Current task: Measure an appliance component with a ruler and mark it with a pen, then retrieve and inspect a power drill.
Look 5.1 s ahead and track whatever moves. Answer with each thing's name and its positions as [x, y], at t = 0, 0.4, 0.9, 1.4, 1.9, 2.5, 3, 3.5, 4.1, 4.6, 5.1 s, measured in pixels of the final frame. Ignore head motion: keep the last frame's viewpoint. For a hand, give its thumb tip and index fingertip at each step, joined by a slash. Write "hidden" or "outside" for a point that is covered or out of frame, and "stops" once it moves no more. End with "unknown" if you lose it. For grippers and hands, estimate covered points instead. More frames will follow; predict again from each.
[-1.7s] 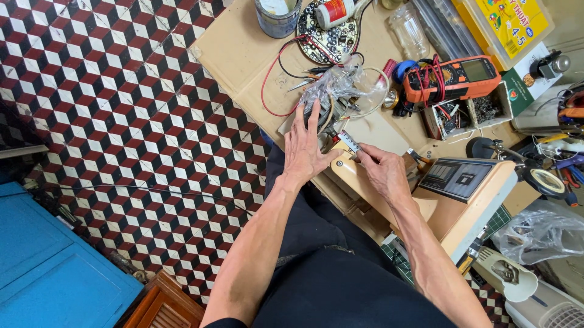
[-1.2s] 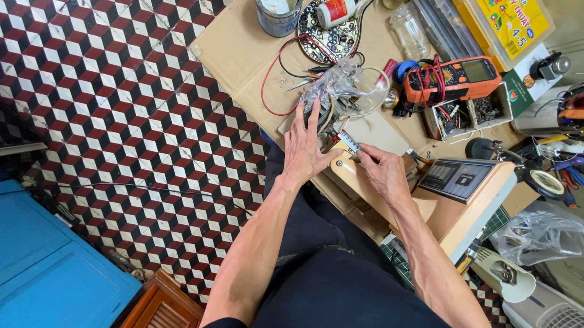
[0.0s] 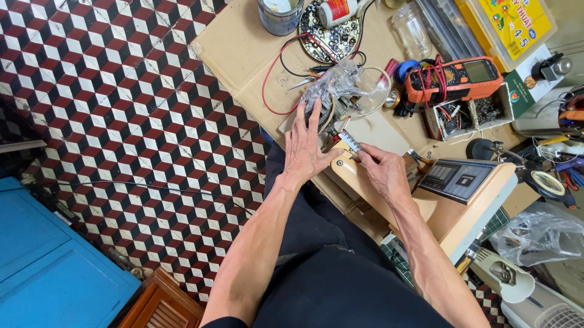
short white measuring ruler strip: [353, 146] [353, 145] [353, 145] [351, 147] [373, 145] [395, 157] stops
blue and silver marker pen: hidden hidden hidden hidden hidden hidden hidden hidden outside [388, 230] [395, 178]
left hand: [342, 155]/[315, 100] [341, 155]/[315, 100] [341, 155]/[314, 100] [339, 158]/[314, 102] [352, 161]/[329, 105] [348, 151]/[322, 103] [328, 153]/[300, 105] [351, 163]/[325, 109] [357, 162]/[330, 109] [351, 165]/[325, 110] [351, 166]/[325, 111]
right hand: [362, 154]/[359, 144] [362, 154]/[358, 145] [361, 154]/[360, 145] [360, 157]/[359, 149] [414, 153]/[426, 134] outside outside outside outside [422, 218]/[412, 212] [411, 200]/[413, 202]

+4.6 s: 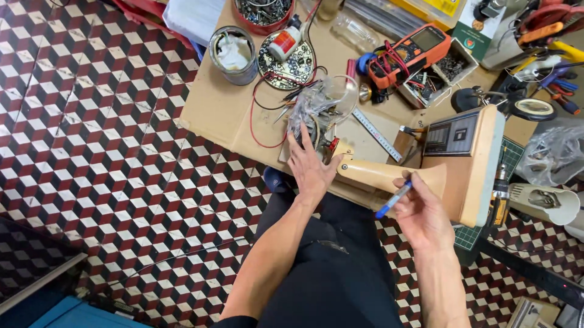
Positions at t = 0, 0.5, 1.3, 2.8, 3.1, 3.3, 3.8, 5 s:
short white measuring ruler strip: [376, 135] [376, 135] [376, 135] [376, 135] [376, 135] [376, 135] [379, 124] [357, 142]
blue and silver marker pen: [394, 199] [381, 154] [393, 141] hidden hidden [400, 141] [387, 125] [376, 143]
left hand: [342, 157]/[299, 124] [342, 159]/[300, 124] [342, 159]/[300, 124] [348, 156]/[305, 122] [350, 157]/[306, 122] [350, 155]/[306, 121] [348, 156]/[304, 122] [344, 147]/[330, 137]
right hand: [417, 177]/[408, 175] [401, 166]/[404, 166] [396, 156]/[388, 139] unknown

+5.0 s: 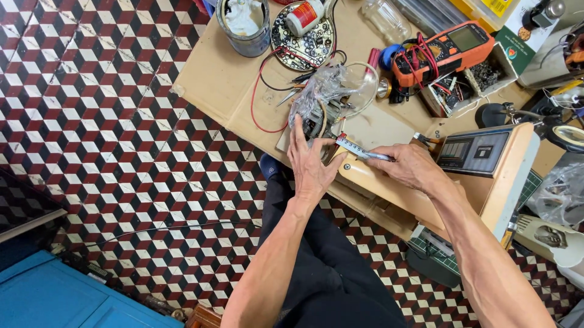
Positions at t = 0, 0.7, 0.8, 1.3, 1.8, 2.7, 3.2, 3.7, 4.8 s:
blue and silver marker pen: [381, 157] [379, 158] [377, 157] [374, 152] [376, 152] [376, 154] [378, 154] [378, 154] [403, 142]
left hand: [344, 155]/[331, 140] [341, 157]/[326, 139] [341, 159]/[328, 139] [339, 160]/[342, 146] stops
right hand: [372, 164]/[370, 159] [367, 160]/[371, 159] [365, 160]/[370, 159] [361, 156]/[367, 159] [361, 157]/[367, 159] [360, 157]/[365, 159] [361, 158]/[364, 159] [361, 158]/[364, 158] [388, 142]/[384, 137]

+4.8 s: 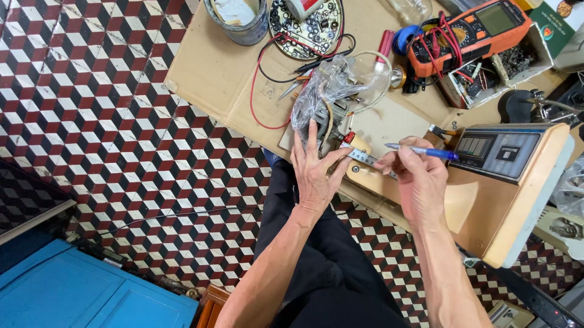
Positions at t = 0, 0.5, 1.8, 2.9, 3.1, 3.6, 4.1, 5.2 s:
blue and silver marker pen: [422, 151] [400, 149] [395, 144] [394, 143] [393, 143] [394, 144] [393, 143] [401, 169]
right hand: [405, 151]/[400, 144] [383, 147]/[386, 144] [378, 143]/[378, 142] [377, 143]/[378, 142] [377, 144]/[379, 142] [377, 143]/[377, 141] [377, 143]/[378, 142] [380, 176]/[391, 156]

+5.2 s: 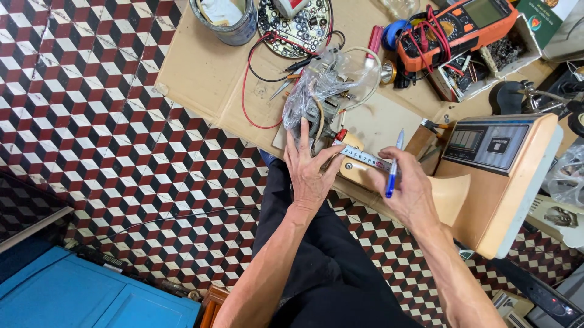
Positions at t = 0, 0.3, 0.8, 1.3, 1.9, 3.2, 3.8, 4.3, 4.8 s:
short white measuring ruler strip: [374, 162] [367, 161] [396, 125] stops
blue and silver marker pen: [394, 164] [391, 164] [427, 153] [435, 188] [446, 169] [502, 199] [493, 181] [526, 171] outside
left hand: [342, 158]/[342, 146] [342, 158]/[335, 140] [343, 160]/[319, 128] [315, 150]/[295, 129] [338, 187]/[325, 163] [424, 128]/[430, 118] [453, 135]/[458, 125] [499, 139]/[496, 121] outside
right hand: [374, 172]/[384, 151] [378, 171]/[384, 154] [407, 157]/[426, 142] [412, 194]/[432, 174] [438, 164]/[435, 148] [488, 188]/[484, 176] [474, 168]/[470, 159] [527, 167]/[509, 155] outside

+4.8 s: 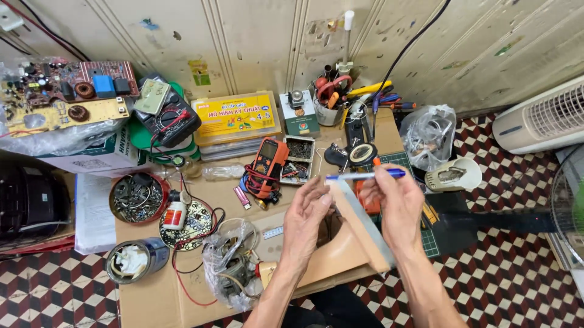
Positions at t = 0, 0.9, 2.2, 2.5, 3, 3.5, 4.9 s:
short white measuring ruler strip: [276, 231] [276, 231] [276, 231] [276, 231] [276, 231] [273, 239] [272, 282]
blue and silver marker pen: [367, 176] [329, 210] [277, 326] [285, 315] [263, 319] outside [247, 307]
left hand: [325, 199]/[321, 182] [243, 306]/[239, 292] outside/[272, 310] [265, 323]/[277, 299] outside/[250, 324] [242, 321]/[251, 311] [250, 289]/[250, 287]
right hand: [382, 170]/[376, 168] [338, 209]/[335, 203] outside outside [272, 285]/[265, 274] [281, 245]/[275, 235] [274, 291]/[268, 281]

